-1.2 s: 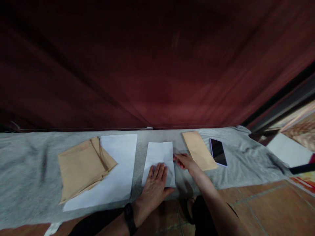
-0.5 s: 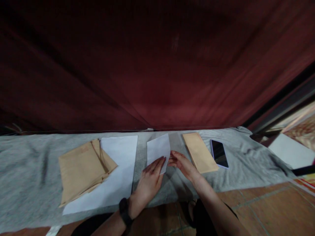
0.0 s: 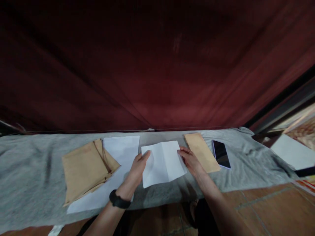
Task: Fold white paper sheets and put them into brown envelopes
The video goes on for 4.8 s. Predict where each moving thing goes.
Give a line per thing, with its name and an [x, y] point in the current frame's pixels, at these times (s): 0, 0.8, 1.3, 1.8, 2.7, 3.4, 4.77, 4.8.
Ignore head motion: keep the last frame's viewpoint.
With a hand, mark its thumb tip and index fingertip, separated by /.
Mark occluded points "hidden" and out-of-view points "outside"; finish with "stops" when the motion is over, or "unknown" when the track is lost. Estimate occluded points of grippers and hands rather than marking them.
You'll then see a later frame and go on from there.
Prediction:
left hand: [151, 151]/[151, 152] [154, 157]/[153, 145] [161, 167]/[163, 154] [153, 164]/[150, 152] [167, 171]/[167, 158] [165, 179]/[167, 166] [162, 166]/[164, 155] [162, 166]/[164, 155]
right hand: [179, 151]/[178, 150] [175, 155]/[172, 148] [162, 161]/[161, 152] [170, 160]/[172, 151] [167, 165]/[166, 155] [175, 159]/[176, 151] [165, 165]/[164, 155] [165, 165]/[164, 155]

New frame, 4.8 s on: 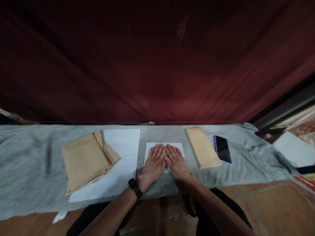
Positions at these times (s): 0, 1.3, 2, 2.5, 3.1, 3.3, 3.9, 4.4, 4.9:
folded white paper sheet: [165, 157] [165, 156] [166, 157] [166, 157] [167, 156] [173, 139] [164, 153] [164, 156] [163, 158]
left hand: [163, 159]/[165, 148] [168, 179]/[168, 163] [160, 162]/[160, 152] [159, 159]/[159, 148] [146, 140]/[146, 132] [146, 138]/[146, 136] [153, 140]/[152, 137] [164, 178]/[168, 159] [154, 178]/[165, 173]
right hand: [166, 158]/[164, 149] [168, 169]/[165, 157] [179, 149]/[179, 142] [179, 146]/[179, 148] [173, 165]/[165, 162] [190, 147]/[186, 143] [165, 171]/[160, 169] [166, 177]/[159, 171] [175, 176]/[167, 172]

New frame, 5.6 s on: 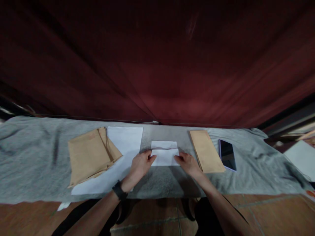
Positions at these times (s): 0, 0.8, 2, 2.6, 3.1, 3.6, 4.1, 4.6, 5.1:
left hand: [154, 156]/[152, 161] [154, 150]/[151, 146] [161, 158]/[163, 146] [159, 155]/[157, 144] [160, 155]/[156, 144] [159, 155]/[156, 143] [170, 166]/[167, 152] [162, 162]/[161, 150] [159, 157]/[156, 146]
right hand: [176, 157]/[177, 162] [175, 151]/[178, 154] [162, 155]/[162, 145] [168, 153]/[168, 143] [169, 152]/[170, 142] [169, 156]/[169, 146] [170, 155]/[169, 145] [168, 158]/[166, 147] [169, 159]/[169, 147]

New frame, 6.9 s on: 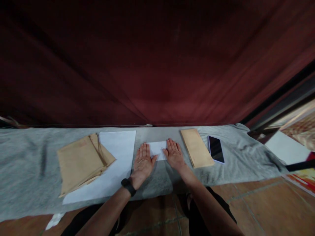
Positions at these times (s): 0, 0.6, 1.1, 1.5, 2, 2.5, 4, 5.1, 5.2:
left hand: [155, 156]/[148, 146] [153, 159]/[152, 147] [154, 154]/[147, 144] [164, 163]/[163, 151] [161, 164]/[163, 151] [158, 160]/[159, 149] unknown
right hand: [165, 150]/[168, 141] [158, 156]/[158, 146] [163, 152]/[167, 142] [165, 151]/[167, 142] [156, 159]/[156, 148] [159, 158]/[158, 148] [156, 162]/[157, 150] [171, 145]/[170, 144] [169, 148]/[168, 147]

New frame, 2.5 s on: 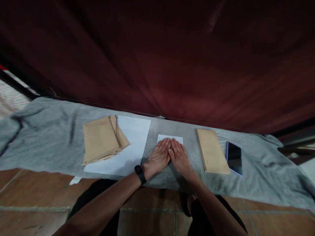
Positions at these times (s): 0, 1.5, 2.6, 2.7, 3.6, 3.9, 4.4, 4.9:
right hand: [171, 151]/[171, 142] [167, 155]/[170, 143] [186, 141]/[184, 140] [183, 144]/[182, 143] [171, 152]/[170, 142] [173, 153]/[171, 142] [178, 148]/[180, 139] [179, 149]/[181, 140]

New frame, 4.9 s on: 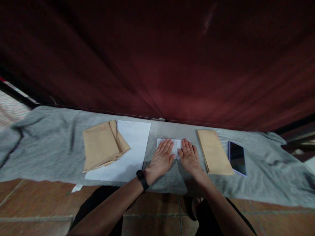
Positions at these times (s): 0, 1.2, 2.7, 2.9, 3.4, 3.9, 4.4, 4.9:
left hand: [173, 155]/[173, 143] [177, 172]/[179, 158] [178, 164]/[179, 152] [179, 171]/[183, 157] [179, 175]/[180, 163] [179, 176]/[181, 160] [171, 163]/[166, 147] [176, 154]/[176, 143]
right hand: [181, 151]/[182, 141] [176, 146]/[176, 137] [184, 156]/[181, 147] [185, 153]/[181, 146] [174, 152]/[171, 145] [178, 148]/[177, 138] [182, 146]/[182, 137] [182, 146]/[182, 137]

